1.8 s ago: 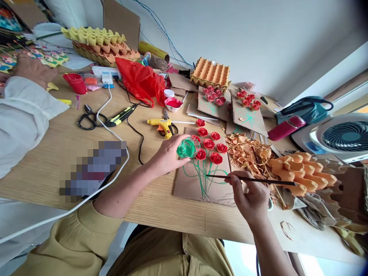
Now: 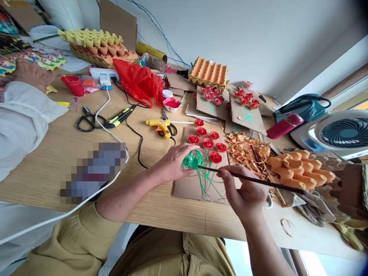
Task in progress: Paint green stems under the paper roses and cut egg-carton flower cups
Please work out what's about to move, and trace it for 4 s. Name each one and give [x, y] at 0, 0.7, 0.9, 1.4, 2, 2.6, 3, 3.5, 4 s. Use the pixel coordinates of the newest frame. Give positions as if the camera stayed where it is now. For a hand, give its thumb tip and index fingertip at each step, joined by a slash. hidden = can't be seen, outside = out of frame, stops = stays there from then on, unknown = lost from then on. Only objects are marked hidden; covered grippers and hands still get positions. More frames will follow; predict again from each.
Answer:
small cup of green paint: [193, 159] [185, 148] [185, 148] [185, 149] [185, 148] [186, 150] [186, 150] [187, 148] [179, 138]
long dark paintbrush: [251, 179] [236, 182] [244, 184] [238, 186] [223, 210] [231, 189] [249, 187] [297, 194] [300, 180]
left hand: [194, 170]/[202, 149] [187, 157]/[190, 137] [187, 158]/[190, 138] [187, 158]/[190, 138] [187, 157]/[190, 137] [188, 159]/[191, 139] [188, 158]/[192, 139] [189, 157]/[191, 136] [183, 146]/[176, 128]
right hand: [224, 173]/[220, 175] [220, 179]/[215, 179] [227, 179]/[224, 182] [221, 181]/[219, 182] [204, 205]/[201, 208] [216, 186]/[213, 191] [230, 181]/[227, 183] [277, 183]/[271, 179] [291, 177]/[283, 168]

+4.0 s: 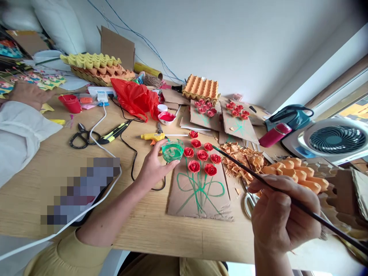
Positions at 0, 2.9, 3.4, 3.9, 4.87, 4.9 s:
small cup of green paint: [173, 152] hidden [175, 112] stops
long dark paintbrush: [285, 195] [241, 122] [178, 99] [174, 105] [183, 107] [183, 106]
right hand: [277, 193]/[269, 183] [239, 128]/[233, 130] [182, 100]/[179, 103] [174, 112]/[172, 108] [185, 108]/[183, 110] [185, 108]/[183, 110]

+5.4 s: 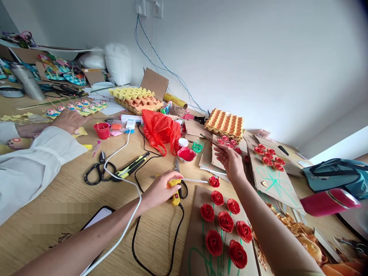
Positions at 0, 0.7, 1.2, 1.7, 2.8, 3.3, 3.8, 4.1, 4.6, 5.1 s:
long dark paintbrush: [215, 144] [208, 140] [197, 139] hidden [201, 145] stops
left hand: [178, 187]/[183, 180] [179, 188]/[185, 183] [175, 180]/[179, 175] [147, 170]/[147, 166] [150, 172]/[148, 168] [207, 261]/[207, 250] outside outside outside outside
right hand: [226, 146]/[218, 146] [209, 149]/[210, 149] [198, 148]/[201, 146] unknown

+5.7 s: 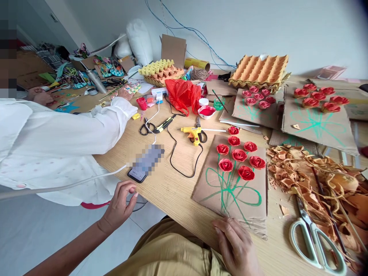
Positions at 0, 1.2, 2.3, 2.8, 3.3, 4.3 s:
white-handled scissors: [311, 235] [311, 235] [306, 227] [326, 262] [306, 220] [311, 223]
left hand: [135, 193]/[138, 188] [191, 176]/[196, 171] [187, 170]/[191, 165] [188, 170]/[192, 165] [190, 174]/[195, 172] [193, 186]/[198, 173]

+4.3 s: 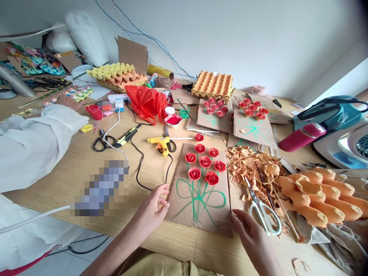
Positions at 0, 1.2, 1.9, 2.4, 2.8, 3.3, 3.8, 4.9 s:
cardboard panel with red roses and green stems: [201, 183] [203, 194] [200, 192] [201, 192] [200, 189] [199, 186] [196, 184] [196, 184]
left hand: [166, 202]/[169, 188] [169, 209]/[175, 200] [166, 206]/[171, 194] [170, 206]/[175, 193] [168, 201]/[173, 192] [168, 196]/[173, 188] [163, 199]/[169, 188] [161, 213]/[169, 192]
right hand: [233, 217]/[231, 214] [240, 229]/[234, 219] [240, 227]/[231, 214] unknown

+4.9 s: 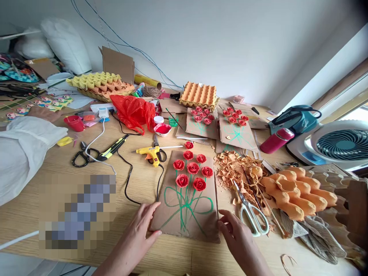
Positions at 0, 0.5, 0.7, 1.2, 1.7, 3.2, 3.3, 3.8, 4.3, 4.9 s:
white hot glue stick: [192, 137] [192, 137] [186, 138] [190, 136] [219, 151] [246, 185] [244, 184] [237, 183] [236, 183] [222, 164]
left hand: [153, 230]/[161, 205] [151, 234]/[159, 206] [153, 231]/[158, 208] [151, 230]/[157, 208] [153, 230]/[157, 208] [152, 223]/[153, 206] stops
right hand: [221, 220]/[217, 216] [197, 144]/[196, 142] [192, 144]/[194, 139] [196, 142]/[197, 138] [224, 167]/[227, 167] [231, 206]/[230, 202] [232, 205]/[230, 201] [228, 205]/[226, 203] [229, 205]/[226, 204] [228, 181]/[227, 183]

